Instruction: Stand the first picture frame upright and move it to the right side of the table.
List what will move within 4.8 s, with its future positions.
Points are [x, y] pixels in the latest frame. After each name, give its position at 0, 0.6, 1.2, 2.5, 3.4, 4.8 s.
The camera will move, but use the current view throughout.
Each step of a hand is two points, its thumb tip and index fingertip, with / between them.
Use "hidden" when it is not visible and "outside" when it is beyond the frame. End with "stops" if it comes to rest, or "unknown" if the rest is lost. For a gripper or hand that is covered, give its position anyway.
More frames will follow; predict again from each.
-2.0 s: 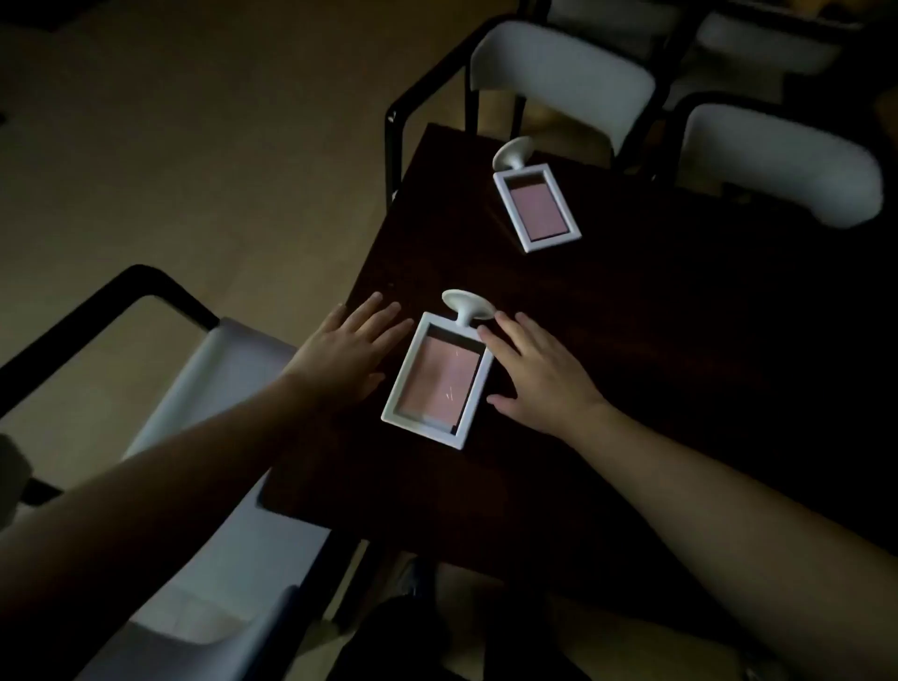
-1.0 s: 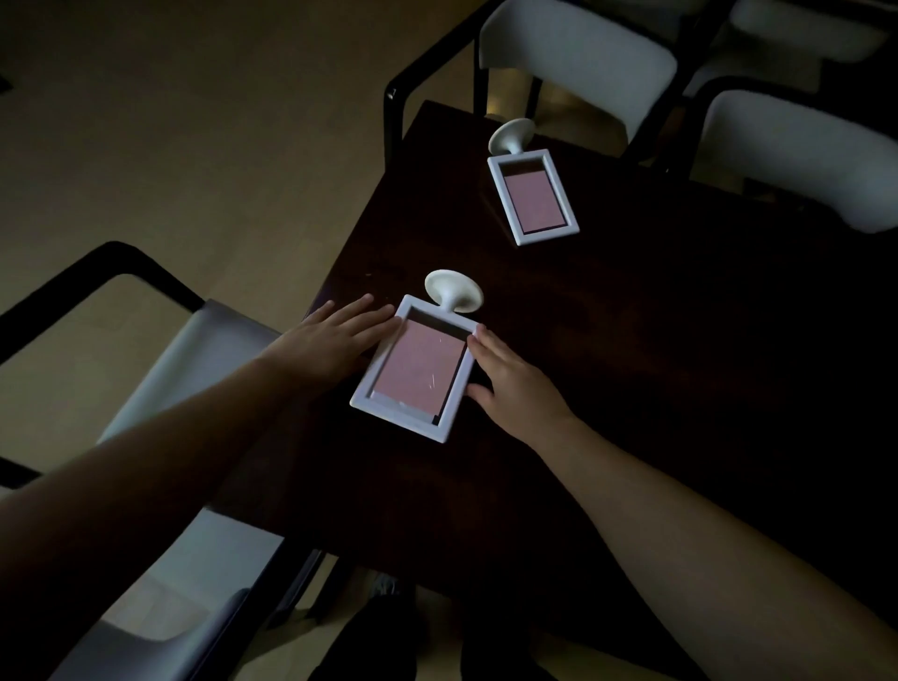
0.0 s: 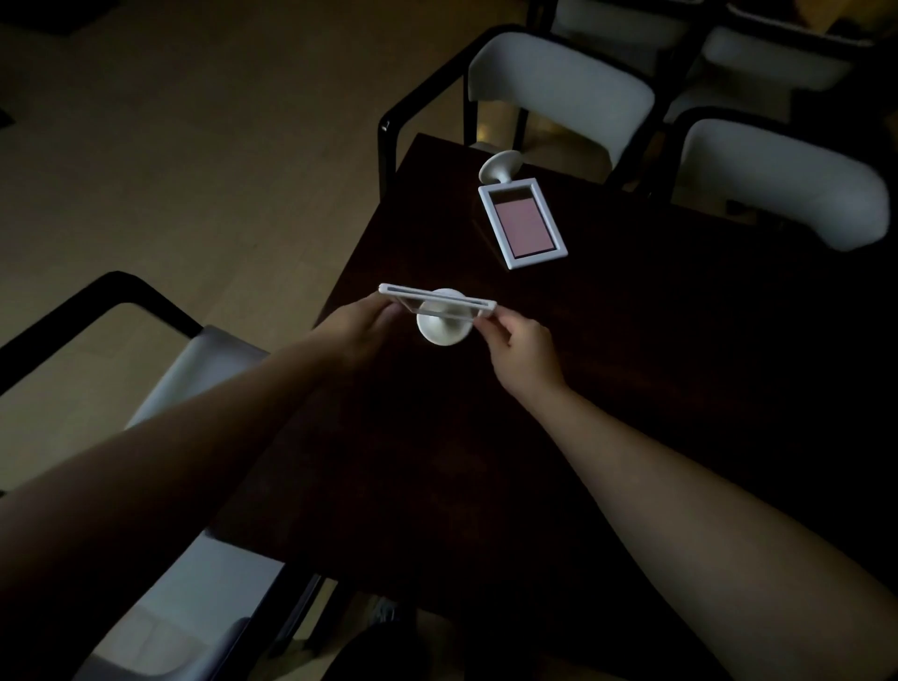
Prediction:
white picture frame with pink and green card: [439, 305] [456, 279] [455, 277] [472, 281] [655, 364] outside
left hand: [399, 306]/[411, 303] [421, 299]/[418, 270] [438, 366]/[405, 305] [441, 393]/[446, 332] [598, 468]/[617, 404] [876, 577]/[895, 518]
right hand: [479, 318]/[480, 307] [492, 306]/[486, 296] [474, 359]/[491, 325] [466, 378]/[467, 337] [619, 456]/[630, 416] [893, 578]/outside

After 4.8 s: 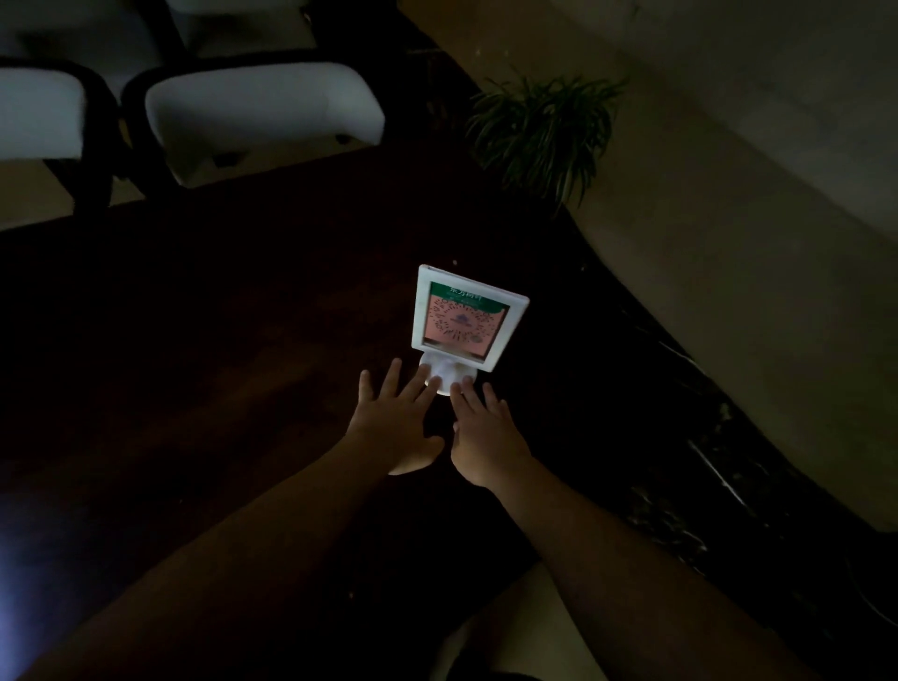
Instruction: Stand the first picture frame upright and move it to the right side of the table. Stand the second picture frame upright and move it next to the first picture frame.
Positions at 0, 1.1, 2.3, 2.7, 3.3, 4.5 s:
white picture frame with pink and green card: [463, 323] [502, 234] [521, 231] stops
left hand: [443, 435]/[438, 371] [510, 312]/[496, 269] [439, 353]/[400, 310] [238, 519]/[168, 462] outside outside
right hand: [457, 423]/[457, 378] [514, 306]/[512, 276] [481, 331]/[476, 290] [317, 472]/[315, 396] outside outside

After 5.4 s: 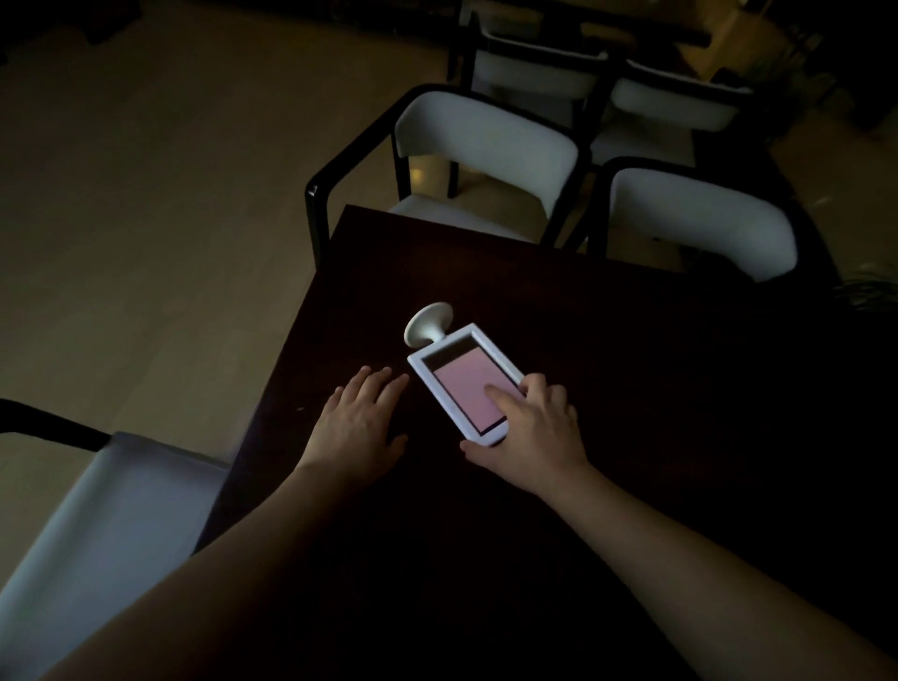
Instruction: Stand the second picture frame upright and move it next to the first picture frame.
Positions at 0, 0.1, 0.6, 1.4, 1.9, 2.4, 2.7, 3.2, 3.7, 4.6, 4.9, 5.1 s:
white picture frame with pink card: [470, 382] [470, 390] [470, 392] [451, 354] [454, 353] [453, 353] [452, 353] [485, 380] [609, 453] [830, 556] [859, 534] [872, 532]
left hand: [408, 438]/[402, 368] [415, 440]/[412, 370] [428, 431]/[444, 397] [417, 370]/[424, 353] [417, 450]/[396, 388] [432, 467]/[428, 407] [432, 465]/[433, 408] [453, 497]/[460, 432] [566, 575]/[573, 501] [770, 674]/[763, 588] [796, 646]/[794, 566] [811, 639]/[806, 560]
right hand: [464, 448]/[492, 386] [465, 455]/[495, 393] [437, 426]/[491, 387] [453, 385]/[472, 305] [468, 431]/[500, 352] [442, 454]/[452, 405] [439, 450]/[444, 408] [471, 476]/[472, 431] [574, 546]/[581, 499] [764, 641]/[765, 587] [795, 616]/[792, 565] [807, 612]/[803, 562]

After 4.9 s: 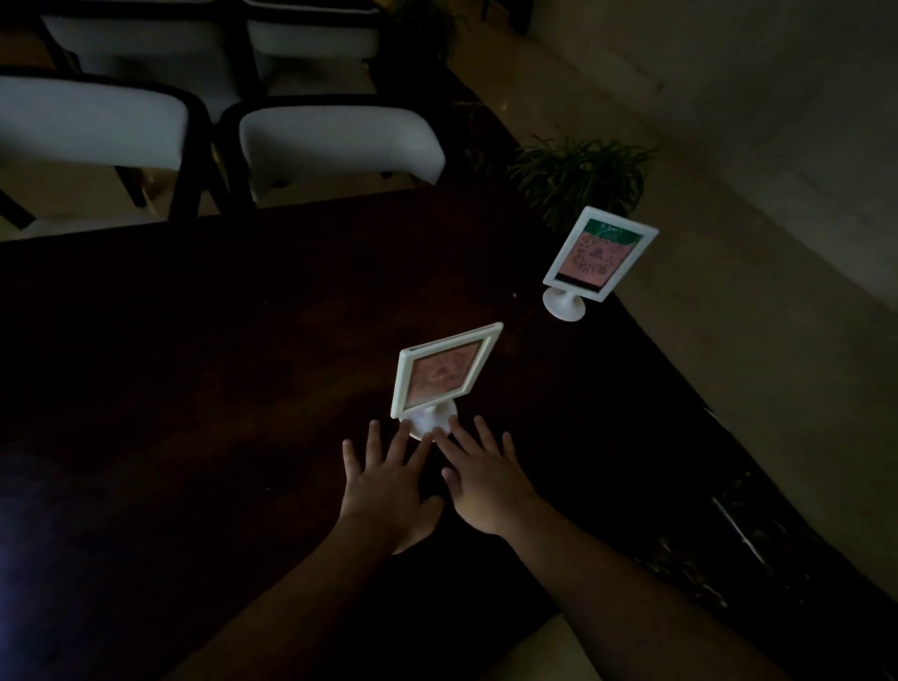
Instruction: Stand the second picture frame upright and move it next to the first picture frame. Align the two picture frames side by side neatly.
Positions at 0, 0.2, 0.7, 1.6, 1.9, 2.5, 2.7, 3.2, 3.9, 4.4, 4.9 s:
white picture frame with pink and green card: [596, 257] [596, 257] [596, 257] [596, 257] [596, 257] [596, 257] [596, 257] [580, 263] [550, 268] [543, 273] [543, 272]
white picture frame with pink card: [441, 374] [453, 366] [486, 325] [521, 288] [521, 280] [552, 266] [552, 266] [560, 269] [522, 277] stops
left hand: [441, 491]/[431, 424] [452, 478]/[441, 413] [490, 432]/[473, 376] [526, 376]/[504, 337] [524, 369]/[504, 329] [509, 334]/[485, 301] [518, 277]/[482, 233] [561, 247]/[576, 216] [514, 250]/[535, 222] stops
right hand: [446, 464]/[437, 422] [456, 455]/[447, 414] [490, 412]/[479, 377] [527, 368]/[515, 335] [524, 362]/[514, 330] [576, 328]/[560, 306] [613, 260]/[603, 230] [624, 225]/[610, 213] [594, 228]/[577, 225] [582, 234]/[566, 232] [584, 230]/[566, 229]

